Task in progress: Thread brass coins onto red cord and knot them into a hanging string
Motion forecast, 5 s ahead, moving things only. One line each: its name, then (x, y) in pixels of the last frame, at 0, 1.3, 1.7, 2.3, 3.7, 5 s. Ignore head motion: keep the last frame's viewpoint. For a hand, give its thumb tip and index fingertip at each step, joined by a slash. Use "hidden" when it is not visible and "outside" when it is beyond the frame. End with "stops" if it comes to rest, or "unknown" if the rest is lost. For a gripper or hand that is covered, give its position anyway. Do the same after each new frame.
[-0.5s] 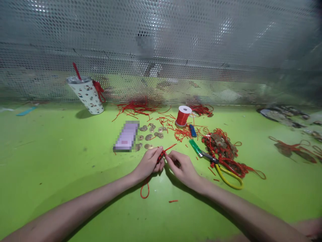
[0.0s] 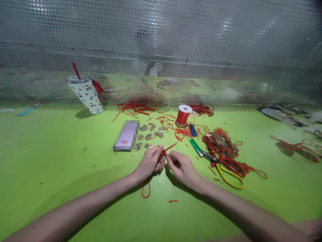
brass coin string on red cord: (162, 156) (162, 163) (162, 156) (160, 157) (161, 147) (164, 157)
left hand: (165, 145)/(162, 158) (170, 151)/(170, 164) (172, 157)/(171, 156) (169, 157)/(171, 159) (165, 150)/(165, 150) (161, 169)/(162, 172)
right hand: (167, 158)/(172, 166) (170, 150)/(169, 154) (172, 146)/(171, 150) (168, 153)/(167, 152) (175, 156)/(171, 156) (171, 165)/(172, 167)

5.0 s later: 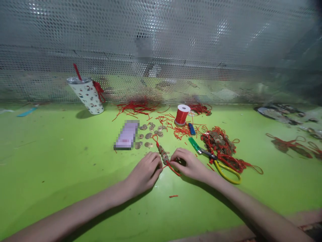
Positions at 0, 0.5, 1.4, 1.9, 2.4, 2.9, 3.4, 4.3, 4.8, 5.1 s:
left hand: (161, 167)/(162, 170) (162, 166)/(161, 169) (164, 163)/(165, 164) (163, 161)/(164, 161) (162, 160)/(165, 158) (169, 152)/(170, 152) (172, 146)/(170, 150) (169, 157)/(171, 158) (169, 157)/(171, 158) (168, 156)/(169, 156)
right hand: (171, 163)/(171, 165) (170, 164)/(171, 166) (166, 165)/(164, 166) (168, 162)/(166, 162) (169, 157)/(171, 157) (172, 153)/(173, 152) (173, 154)/(172, 155) (172, 156)/(172, 158) stops

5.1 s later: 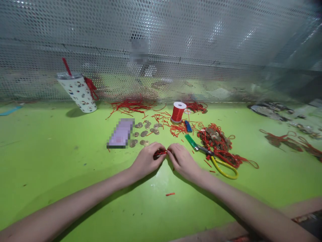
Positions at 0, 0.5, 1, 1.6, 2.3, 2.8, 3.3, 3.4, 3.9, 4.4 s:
right hand: (168, 152)/(167, 156) (168, 151)/(169, 156) (168, 149)/(168, 154) (166, 156)/(166, 158) (168, 151)/(168, 155) (167, 151)/(168, 155) (167, 152)/(168, 155) (166, 154)/(166, 156) (166, 160)/(163, 160) (224, 158)/(221, 154)

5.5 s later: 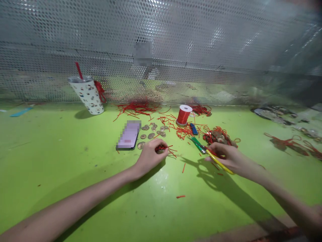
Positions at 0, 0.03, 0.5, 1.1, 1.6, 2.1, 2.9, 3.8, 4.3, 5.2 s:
brass coin string on red cord: (162, 149) (161, 148) (156, 141) (155, 148) (155, 151) stops
scissors with yellow and red handles: (214, 157) (210, 157) (191, 153) (189, 153) (188, 154) (185, 155) stops
left hand: (166, 149)/(168, 151) (165, 149)/(168, 150) (164, 141)/(166, 140) (169, 144)/(170, 146) (168, 145)/(169, 147) (166, 145)/(168, 147) (168, 144)/(168, 145) (169, 143)/(168, 145) (170, 146)/(169, 147) (169, 146)/(168, 148)
right hand: (205, 159)/(210, 157) (202, 158)/(208, 158) (180, 157)/(190, 156) (179, 156)/(184, 157) (177, 158)/(185, 157) (172, 157)/(185, 161) (176, 158)/(182, 161) (176, 156)/(188, 161) (176, 157)/(183, 161) (174, 159)/(185, 162)

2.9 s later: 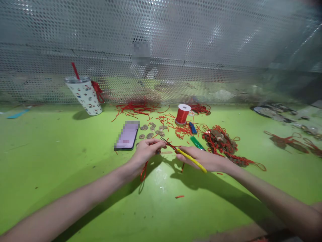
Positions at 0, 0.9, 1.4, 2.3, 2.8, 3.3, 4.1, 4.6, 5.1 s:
scissors with yellow and red handles: (185, 154) (184, 154) (186, 154) (185, 156) (185, 155) (191, 157) (188, 156) (187, 156) (195, 160)
right hand: (175, 158)/(181, 161) (174, 156)/(187, 161) (175, 157)/(182, 161) (172, 159)/(184, 162) (173, 156)/(188, 162) (181, 161)/(190, 165) (177, 161)/(181, 163) (175, 159)/(188, 163) (189, 162)/(198, 161)

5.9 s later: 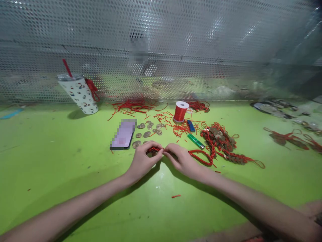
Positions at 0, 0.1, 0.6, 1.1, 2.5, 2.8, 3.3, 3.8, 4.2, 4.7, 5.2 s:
green lighter: (196, 141) (196, 141) (196, 141) (196, 141) (196, 141) (196, 141) (193, 137) (191, 134) (172, 141) (174, 138) (174, 140)
right hand: (164, 153)/(164, 157) (163, 153)/(163, 157) (166, 146)/(167, 153) (165, 149)/(167, 153) (167, 147)/(166, 151) (164, 152)/(165, 153) (177, 141)/(176, 140) (189, 135)/(190, 133) (177, 141)/(177, 140) (175, 141)/(175, 139) (175, 144)/(171, 141)

